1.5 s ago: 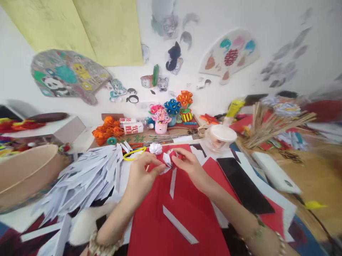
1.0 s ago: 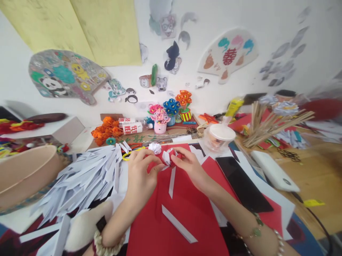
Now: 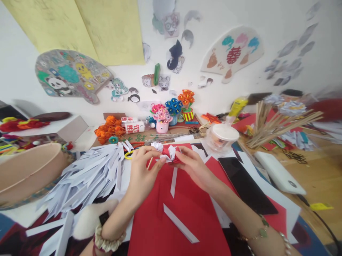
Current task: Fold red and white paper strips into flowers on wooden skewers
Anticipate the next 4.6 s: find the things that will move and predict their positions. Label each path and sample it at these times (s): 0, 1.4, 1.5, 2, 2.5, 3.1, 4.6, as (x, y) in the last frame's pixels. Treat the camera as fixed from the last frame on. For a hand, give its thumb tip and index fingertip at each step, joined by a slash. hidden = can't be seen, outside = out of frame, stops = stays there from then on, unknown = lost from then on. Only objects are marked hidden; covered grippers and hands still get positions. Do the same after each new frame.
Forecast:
white folded paper flower ring: (170, 154) (172, 173) (172, 173) (174, 176) (171, 166) (170, 161) (172, 164)
left hand: (163, 157)/(163, 159) (169, 168)/(168, 171) (168, 168)/(168, 170) (171, 169)/(170, 171) (166, 163)/(168, 165) (165, 162)/(165, 163) (169, 167)/(169, 168)
right hand: (176, 151)/(172, 149) (171, 166)/(174, 169) (171, 165)/(174, 169) (171, 166)/(176, 172) (172, 166)/(173, 168) (174, 162)/(173, 165) (172, 163)/(175, 165)

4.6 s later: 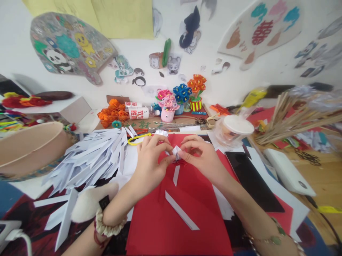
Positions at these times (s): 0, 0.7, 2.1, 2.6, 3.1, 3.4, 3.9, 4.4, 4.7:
left hand: (173, 155)/(174, 156) (174, 149)/(174, 144) (174, 152)/(173, 152) (172, 150)/(172, 149) (176, 154)/(176, 151) (174, 152)/(177, 154) (170, 148)/(172, 151) stops
right hand: (178, 151)/(180, 153) (183, 150)/(188, 154) (181, 148)/(178, 146) (180, 149)/(179, 147) (180, 149)/(177, 149) (182, 147)/(179, 150) (181, 149)/(179, 143) (180, 151)/(175, 148) (182, 149)/(180, 148)

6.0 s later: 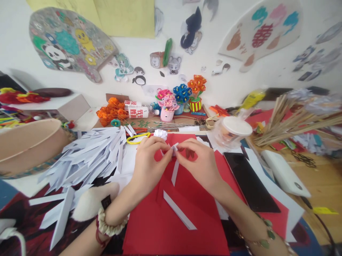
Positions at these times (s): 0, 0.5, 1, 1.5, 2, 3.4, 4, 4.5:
white folded paper flower ring: (175, 150) (177, 156) (177, 159) (177, 161) (176, 164) (174, 152) stops
left hand: (170, 149)/(172, 153) (173, 151)/(175, 153) (174, 152)/(175, 155) (174, 153)/(175, 157) (171, 156)/(172, 161) (169, 154)/(171, 156) stops
right hand: (178, 151)/(175, 151) (178, 150)/(177, 152) (178, 152)/(180, 156) (177, 154)/(181, 158) (177, 159)/(181, 161) (175, 153)/(178, 155) (175, 154)/(177, 156) (173, 155)/(176, 159)

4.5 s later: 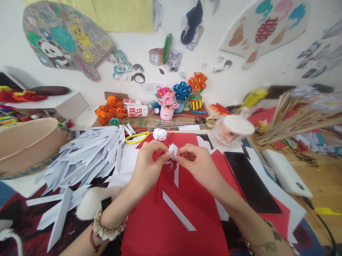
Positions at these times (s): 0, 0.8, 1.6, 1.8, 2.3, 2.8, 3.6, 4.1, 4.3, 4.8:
white folded paper flower ring: (173, 153) (175, 149) (175, 146) (175, 148) (180, 148) (182, 153) (187, 159) (187, 156) stops
left hand: (170, 153)/(169, 156) (173, 149)/(171, 152) (169, 146)/(166, 150) (170, 144)/(168, 149) (176, 151)/(173, 155) (186, 172)/(178, 161) (183, 170)/(187, 165) (179, 164)/(185, 166) (175, 162)/(181, 164) (179, 166)/(183, 174)
right hand: (173, 156)/(176, 160) (172, 152)/(168, 148) (171, 157)/(175, 132) (179, 142)/(169, 148) (181, 142)/(174, 141) (184, 144)/(172, 141) (197, 174)/(173, 142) (180, 183)/(176, 140) (176, 170)/(176, 144) (179, 154)/(176, 149)

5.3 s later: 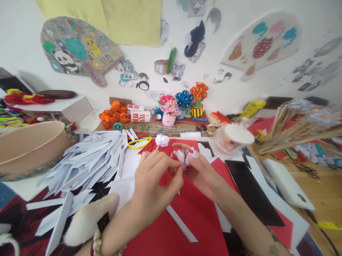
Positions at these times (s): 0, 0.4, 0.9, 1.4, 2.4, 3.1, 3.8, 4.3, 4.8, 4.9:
white folded paper flower ring: (185, 156) (184, 156) (187, 165) (185, 172) (182, 168) (182, 163) (182, 163) (184, 156) (186, 160) (186, 160)
left hand: (177, 165)/(181, 173) (171, 163)/(174, 170) (171, 166)/(176, 171) (172, 169)/(176, 172) (174, 167)/(176, 173) (174, 165)/(178, 172) (176, 163)/(180, 168) (171, 154)/(173, 158) (179, 161)/(179, 162) (179, 161)/(177, 162)
right hand: (184, 156)/(174, 147) (181, 162)/(180, 148) (192, 149)/(191, 152) (181, 167)/(183, 169) (184, 166)/(185, 170) (182, 158)/(174, 152) (183, 159)/(182, 157) (176, 171)/(174, 149) (175, 170)/(171, 147) (175, 170)/(173, 144)

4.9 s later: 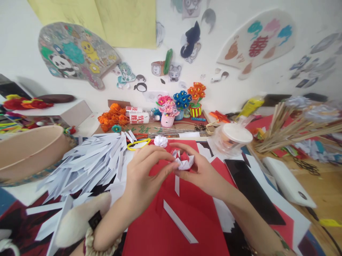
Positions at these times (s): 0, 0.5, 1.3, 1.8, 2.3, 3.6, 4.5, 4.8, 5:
white folded paper flower ring: (184, 161) (187, 164) (186, 164) (178, 164) (173, 162) (175, 155) (174, 162) stops
left hand: (176, 163)/(174, 163) (185, 171)/(177, 168) (182, 172)/(178, 167) (177, 164)/(175, 164) (174, 158)/(171, 166) (170, 163)/(171, 162) (166, 164)/(170, 165) (174, 161)/(171, 162) (170, 161)/(171, 163)
right hand: (173, 171)/(170, 146) (177, 172)/(172, 144) (180, 176)/(171, 149) (180, 160)/(172, 150) (179, 164)/(178, 160) (181, 162)/(177, 164) (177, 158)/(171, 152) stops

